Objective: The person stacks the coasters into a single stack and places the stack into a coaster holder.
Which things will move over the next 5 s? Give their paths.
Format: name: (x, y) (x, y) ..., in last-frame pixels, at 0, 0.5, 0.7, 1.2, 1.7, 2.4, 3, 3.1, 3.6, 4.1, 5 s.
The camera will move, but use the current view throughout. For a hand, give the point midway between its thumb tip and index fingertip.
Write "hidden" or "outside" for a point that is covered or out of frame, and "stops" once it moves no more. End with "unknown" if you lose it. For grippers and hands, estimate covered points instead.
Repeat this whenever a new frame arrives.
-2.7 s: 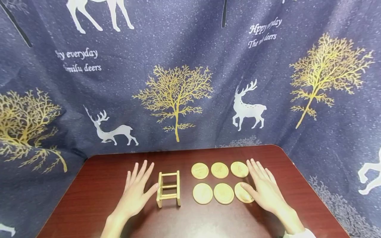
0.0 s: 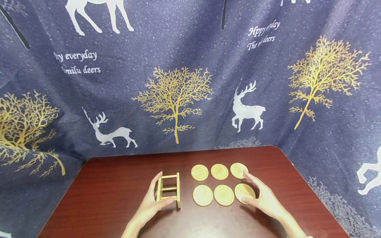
round bamboo coaster: (245, 194) (245, 194) (245, 194) (245, 194) (245, 194) (246, 193) (246, 193) (246, 193) (243, 193) (239, 192) (232, 191)
right hand: (242, 186) (241, 189) (241, 191) (240, 193) (240, 194) (241, 194) (241, 194) (240, 194) (237, 193) (233, 192) (227, 192)

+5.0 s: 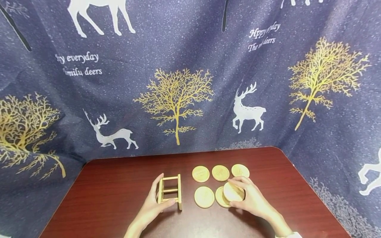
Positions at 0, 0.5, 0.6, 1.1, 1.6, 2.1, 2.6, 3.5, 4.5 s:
round bamboo coaster: (234, 192) (231, 193) (230, 193) (228, 193) (227, 193) stops
right hand: (228, 193) (225, 194) (225, 194) (222, 194) (222, 194) stops

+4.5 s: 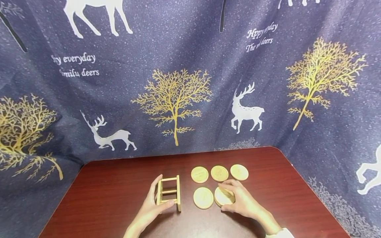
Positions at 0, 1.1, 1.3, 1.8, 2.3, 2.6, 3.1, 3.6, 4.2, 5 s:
right hand: (219, 198) (220, 197) (220, 197) (218, 196) (215, 194) (213, 195) (210, 195) (206, 195) (203, 197) (199, 197)

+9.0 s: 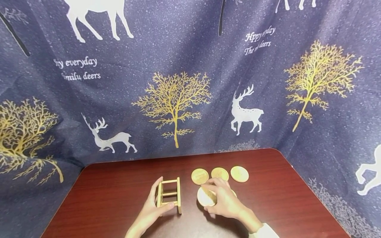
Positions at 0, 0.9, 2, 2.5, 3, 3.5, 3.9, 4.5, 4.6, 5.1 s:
round bamboo coaster: (207, 196) (213, 195) (220, 194) (223, 194) (225, 194) stops
right hand: (202, 198) (208, 196) (215, 195) (217, 195) (220, 195) stops

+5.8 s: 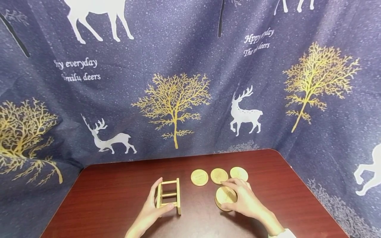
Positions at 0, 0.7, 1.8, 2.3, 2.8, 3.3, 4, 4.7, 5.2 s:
right hand: (220, 195) (223, 185) (229, 177) (231, 175) (232, 174) stops

